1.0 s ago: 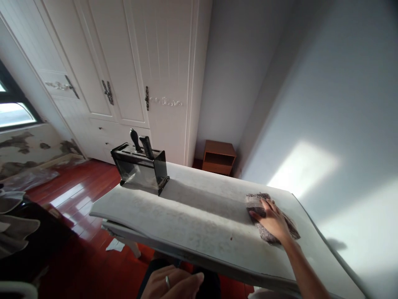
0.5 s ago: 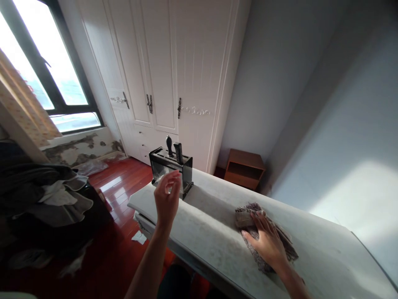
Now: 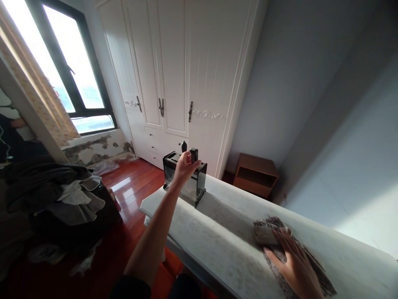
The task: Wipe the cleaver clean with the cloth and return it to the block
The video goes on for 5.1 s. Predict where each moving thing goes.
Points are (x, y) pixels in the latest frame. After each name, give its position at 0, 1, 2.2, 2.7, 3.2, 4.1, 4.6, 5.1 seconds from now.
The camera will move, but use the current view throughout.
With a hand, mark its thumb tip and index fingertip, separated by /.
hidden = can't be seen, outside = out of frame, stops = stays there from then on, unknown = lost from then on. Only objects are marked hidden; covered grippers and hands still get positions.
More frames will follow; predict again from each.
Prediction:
steel cleaver with black handle: (193, 166) (194, 139) (264, 193) (276, 221) (284, 240) (279, 239) (269, 221) (278, 221)
fuzzy gray-brown cloth: (287, 252) (284, 249) (286, 256) (291, 266) (296, 270) (295, 271) (294, 265) (297, 272)
left hand: (200, 162)/(194, 156) (206, 124)/(203, 119) (262, 201)/(249, 191) (272, 231)/(262, 222) (276, 257)/(269, 250) (282, 272)/(266, 253) (273, 252)/(264, 248) (277, 250)/(270, 246)
right hand: (270, 248)/(276, 231) (269, 246)/(275, 230) (292, 252)/(301, 236) (298, 257)/(312, 251) (310, 262)/(313, 255) (312, 265)/(309, 262) (313, 260)/(316, 257) (298, 265)/(298, 256)

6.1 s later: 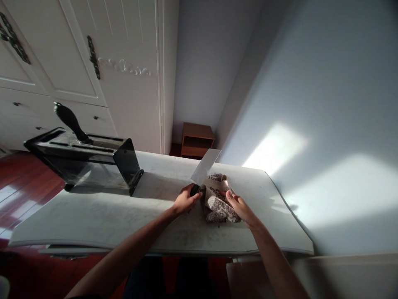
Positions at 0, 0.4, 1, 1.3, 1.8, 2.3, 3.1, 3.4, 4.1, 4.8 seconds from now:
steel cleaver with black handle: (203, 169) (204, 169) (205, 169) (209, 169) (210, 172) (208, 173) (211, 177) (210, 178) (207, 173) (205, 175)
fuzzy gray-brown cloth: (221, 203) (222, 199) (219, 199) (221, 189) (218, 188) (214, 188) (215, 189) (217, 187) (228, 181) (223, 183)
left hand: (202, 193)/(198, 192) (202, 193)/(199, 192) (203, 195)/(199, 194) (203, 197)/(200, 197) (200, 200)/(201, 194) (198, 201)/(201, 193) (202, 206)/(202, 201) (202, 206)/(198, 205) (201, 197)/(193, 199) (199, 197)/(195, 197)
right hand: (227, 190)/(219, 191) (234, 194)/(232, 183) (225, 201)/(224, 193) (230, 180)/(229, 176) (225, 177)/(215, 178) (214, 188)/(210, 181) (213, 184)/(213, 184) (219, 180)/(218, 178) (234, 178)/(231, 172) (211, 186)/(210, 186)

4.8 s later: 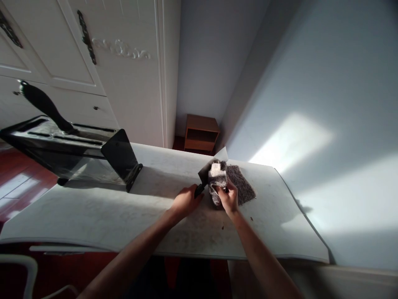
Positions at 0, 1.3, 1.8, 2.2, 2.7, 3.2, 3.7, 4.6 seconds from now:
steel cleaver with black handle: (208, 171) (214, 177) (209, 172) (206, 165) (207, 166) (207, 162) (211, 173) (223, 172)
fuzzy gray-brown cloth: (228, 182) (246, 183) (244, 184) (236, 182) (232, 183) stops
left hand: (201, 195)/(197, 195) (201, 200)/(198, 202) (203, 199)/(197, 200) (201, 196)/(196, 197) (201, 197)/(198, 198) (201, 193)/(197, 194) (198, 193)/(199, 190) (201, 194)/(201, 187)
right hand: (215, 184)/(214, 184) (227, 177)/(227, 165) (219, 181)/(219, 168) (213, 189)/(206, 178) (211, 192)/(202, 185) (216, 188)/(211, 185) (209, 189)/(211, 186) (213, 189)/(218, 190)

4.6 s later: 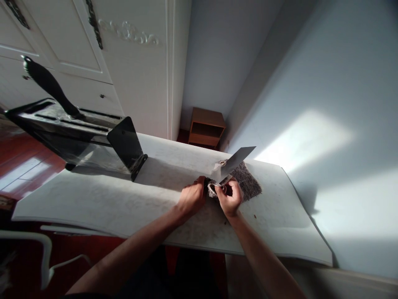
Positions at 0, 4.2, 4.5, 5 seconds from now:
steel cleaver with black handle: (229, 168) (209, 163) (221, 160) (215, 158)
left hand: (205, 188)/(205, 181) (193, 175)/(184, 178) (211, 188)/(198, 191) (211, 183)/(200, 192)

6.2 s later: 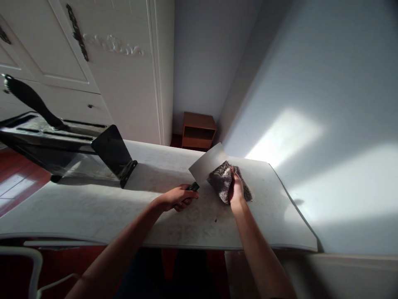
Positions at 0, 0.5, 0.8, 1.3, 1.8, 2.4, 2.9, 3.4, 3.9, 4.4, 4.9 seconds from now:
fuzzy gray-brown cloth: (226, 181) (230, 177) (229, 175) (232, 175) (232, 177) (232, 180) (233, 182) (230, 180) (227, 184) (228, 185) (233, 185)
left hand: (201, 196)/(194, 195) (200, 193)/(193, 195) (190, 180)/(188, 185) (192, 181)/(186, 178) (195, 186)/(191, 183) (193, 183)/(189, 180) (191, 179)/(186, 178) (190, 178)/(185, 175) (191, 183)/(188, 178) stops
right hand: (231, 168)/(226, 169) (243, 170)/(234, 167) (245, 171)/(237, 167) (251, 168)/(240, 165) unknown

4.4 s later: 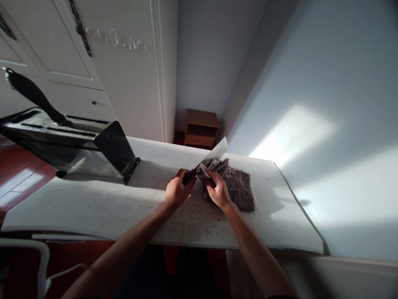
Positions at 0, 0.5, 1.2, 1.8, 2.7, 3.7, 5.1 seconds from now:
steel cleaver with black handle: (209, 159) (208, 163) (217, 165) (217, 172) (212, 168) (211, 173) (225, 167)
fuzzy gray-brown cloth: (232, 184) (237, 184) (234, 184) (243, 186) (242, 177) (239, 178) hidden
left hand: (194, 179)/(190, 174) (195, 179)/(190, 175) (193, 182)/(194, 178) (198, 185)/(195, 179) (195, 178)/(188, 178) (196, 176)/(189, 180) (204, 181)/(202, 181)
right hand: (206, 179)/(203, 172) (222, 173)/(221, 168) (209, 181)/(203, 171) (237, 169)/(242, 157) (253, 168)/(252, 168) (246, 165)/(241, 164) unknown

